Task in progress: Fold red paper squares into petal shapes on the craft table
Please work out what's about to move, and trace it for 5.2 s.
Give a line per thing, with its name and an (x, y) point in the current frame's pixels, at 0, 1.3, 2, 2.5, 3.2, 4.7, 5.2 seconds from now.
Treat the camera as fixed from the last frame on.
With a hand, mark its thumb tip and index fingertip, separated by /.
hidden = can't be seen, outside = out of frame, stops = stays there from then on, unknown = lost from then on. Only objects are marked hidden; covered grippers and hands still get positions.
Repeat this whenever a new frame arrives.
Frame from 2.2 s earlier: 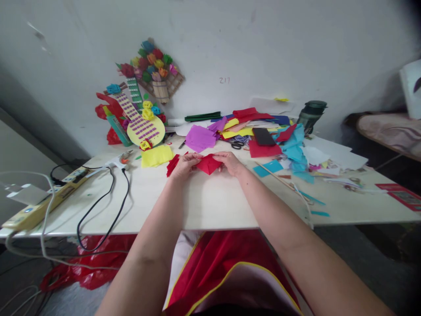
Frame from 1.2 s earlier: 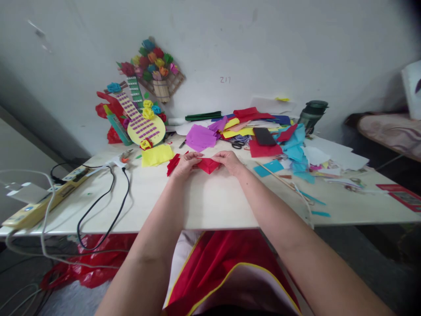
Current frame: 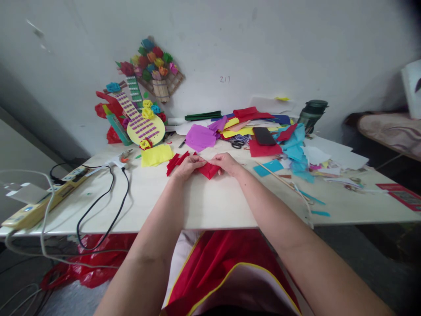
red crepe paper square: (209, 169) (206, 162) (205, 158) (206, 158) (206, 158) (211, 166) (208, 160)
right hand: (207, 161)/(212, 165) (208, 155)/(211, 160) (207, 162)/(210, 163) (205, 164)/(208, 165) (208, 157)/(209, 163) stops

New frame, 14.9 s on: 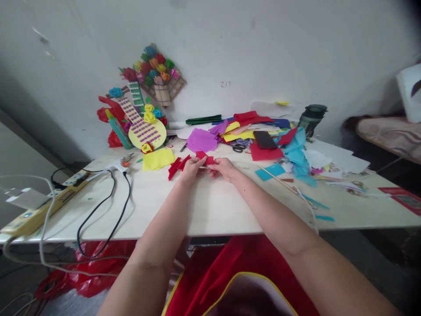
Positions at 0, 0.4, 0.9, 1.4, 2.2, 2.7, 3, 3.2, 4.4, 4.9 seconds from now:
red crepe paper square: (207, 159) (207, 157) (208, 157) (211, 172) (211, 169) (211, 171) (211, 170) (212, 170) (211, 169) (210, 164)
left hand: (207, 158)/(208, 162) (208, 159)/(202, 164) (209, 160)/(207, 162) (208, 169)/(208, 169) (211, 164)/(208, 169) (212, 165)/(208, 170) (212, 165)/(207, 170) (212, 167)/(207, 171) (211, 165)/(207, 168) (210, 164)/(207, 164)
right hand: (206, 166)/(208, 166) (207, 166)/(208, 165) (204, 164)/(207, 164) (211, 158)/(212, 159) (210, 162)/(214, 164) (209, 165)/(212, 166) (211, 166)/(214, 168) stops

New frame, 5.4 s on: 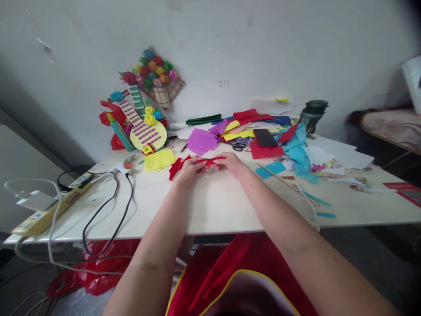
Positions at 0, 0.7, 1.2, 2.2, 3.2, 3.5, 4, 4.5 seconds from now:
red crepe paper square: (209, 162) (209, 162) (209, 162) (210, 161) (207, 171) (206, 174) (207, 173) (210, 167)
left hand: (208, 163)/(208, 161) (203, 164)/(207, 159) (202, 163)/(204, 160) (200, 161)/(205, 161) (209, 164)/(208, 170) (212, 168)/(209, 173) (213, 171)/(208, 172) (210, 165)/(208, 170)
right hand: (214, 162)/(213, 159) (216, 161)/(213, 158) (216, 161)/(214, 158) (218, 161)/(215, 158) (213, 165)/(211, 162) (211, 168)/(211, 164) (211, 168)/(209, 165) (214, 153)/(215, 161)

